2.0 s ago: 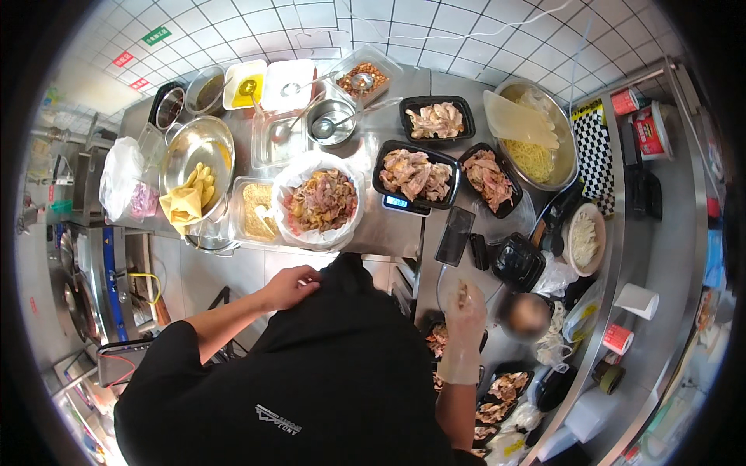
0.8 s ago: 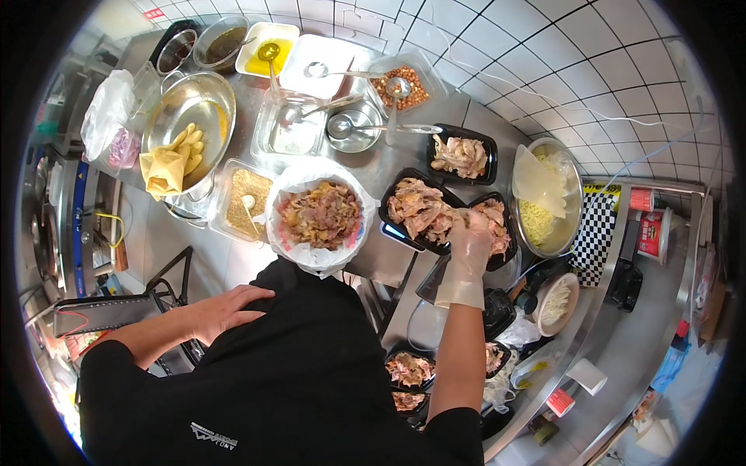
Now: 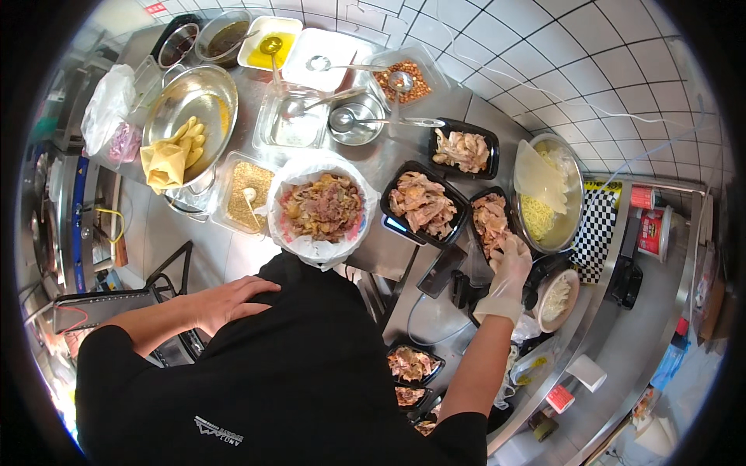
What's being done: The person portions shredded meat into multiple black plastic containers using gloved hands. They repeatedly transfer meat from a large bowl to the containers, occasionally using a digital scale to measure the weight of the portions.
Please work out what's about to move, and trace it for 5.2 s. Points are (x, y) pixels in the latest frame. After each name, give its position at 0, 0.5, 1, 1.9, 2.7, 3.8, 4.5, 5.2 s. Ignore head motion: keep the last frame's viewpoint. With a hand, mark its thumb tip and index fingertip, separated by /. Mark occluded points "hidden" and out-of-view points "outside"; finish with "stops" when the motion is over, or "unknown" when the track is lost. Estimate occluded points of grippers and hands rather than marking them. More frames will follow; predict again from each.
clump of shredded meat: hidden (439, 204) (459, 215) (498, 227) (477, 216) (519, 246) (483, 228) (466, 231)
left hand: (250, 340)/(275, 310) (250, 343)/(272, 313) (251, 342)/(274, 312) (253, 342)/(276, 313) (251, 342)/(277, 313) (257, 342)/(282, 313) (457, 231)/(464, 205) (447, 224)/(448, 220)
right hand: (509, 237)/(509, 234) (410, 202)/(424, 177) (453, 215)/(459, 207) (494, 230)/(502, 226) (472, 216)/(481, 208) (517, 241)/(524, 235) (481, 235)/(487, 223) (453, 236)/(461, 223)

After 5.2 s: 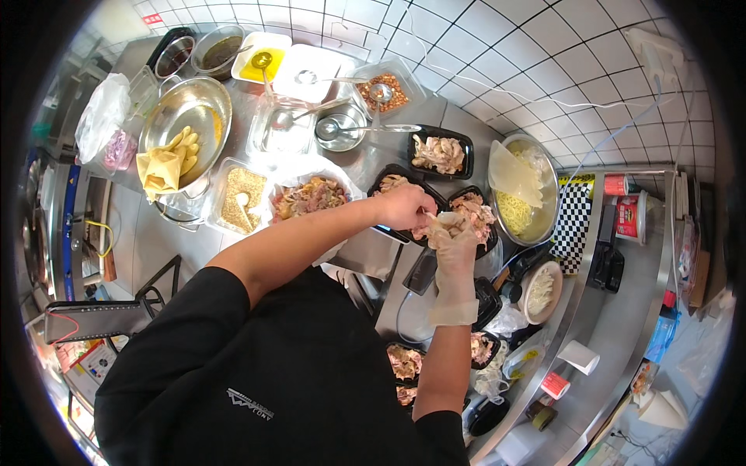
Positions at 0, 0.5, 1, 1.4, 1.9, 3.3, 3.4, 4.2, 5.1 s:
black plastic tray of shredded meat: (402, 193) (402, 193) (402, 193) (410, 207) (416, 208) (404, 362) stops
black plastic tray of shredded meat: (404, 362) (404, 362) (404, 362) (404, 362) (404, 362) (404, 362) (404, 362) (419, 342) (402, 200)
clump of shredded meat: (446, 226) (465, 235) (486, 255) (494, 261) hidden hidden hidden hidden hidden
left hand: (428, 220)/(429, 218) (409, 199)/(421, 181) (388, 179)/(383, 162) (379, 181)/(371, 180) (373, 181)/(378, 178) (401, 361)/(394, 355) (382, 362)/(376, 351) (379, 311)/(379, 310) (362, 180)/(365, 163)
right hand: (434, 231)/(441, 218) (461, 230)/(467, 224) (484, 251)/(492, 248) (494, 255)/(501, 253) (490, 264)/(492, 262) (373, 438)/(377, 436) (376, 437)/(380, 435) (427, 405)/(433, 402) (448, 325)/(456, 318)

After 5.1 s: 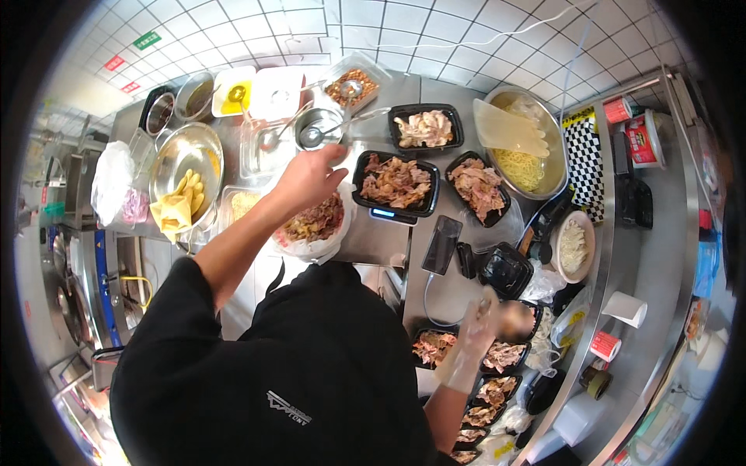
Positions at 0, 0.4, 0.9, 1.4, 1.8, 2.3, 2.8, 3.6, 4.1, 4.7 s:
piece of pink meat: hidden hidden hidden hidden hidden hidden (487, 199) (495, 199) (476, 200) (476, 182)
left hand: (344, 173)/(343, 156) (277, 291)/(278, 283) (270, 332)/(267, 331) (276, 323)/(272, 322) (277, 317)/(273, 315) (277, 317)/(274, 316) (274, 324)/(270, 323) (275, 313)/(271, 312) stops
right hand: (477, 298)/(485, 289) (482, 220)/(495, 210) (471, 196)/(488, 179) (510, 199)/(509, 191) (459, 179)/(446, 167) (489, 194)/(497, 188) (497, 206)/(504, 193) (493, 197)/(494, 194) (477, 195)/(477, 189) (473, 190)/(479, 178)

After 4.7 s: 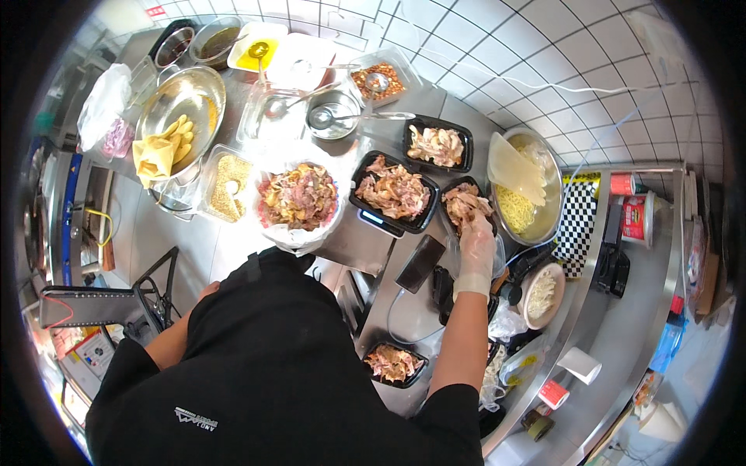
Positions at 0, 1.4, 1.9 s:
left hand: (233, 288)/(228, 286) (232, 262)/(232, 261) (309, 278)/(310, 269)
right hand: (465, 222)/(475, 211) (491, 248)/(494, 245) (483, 244)/(496, 233)

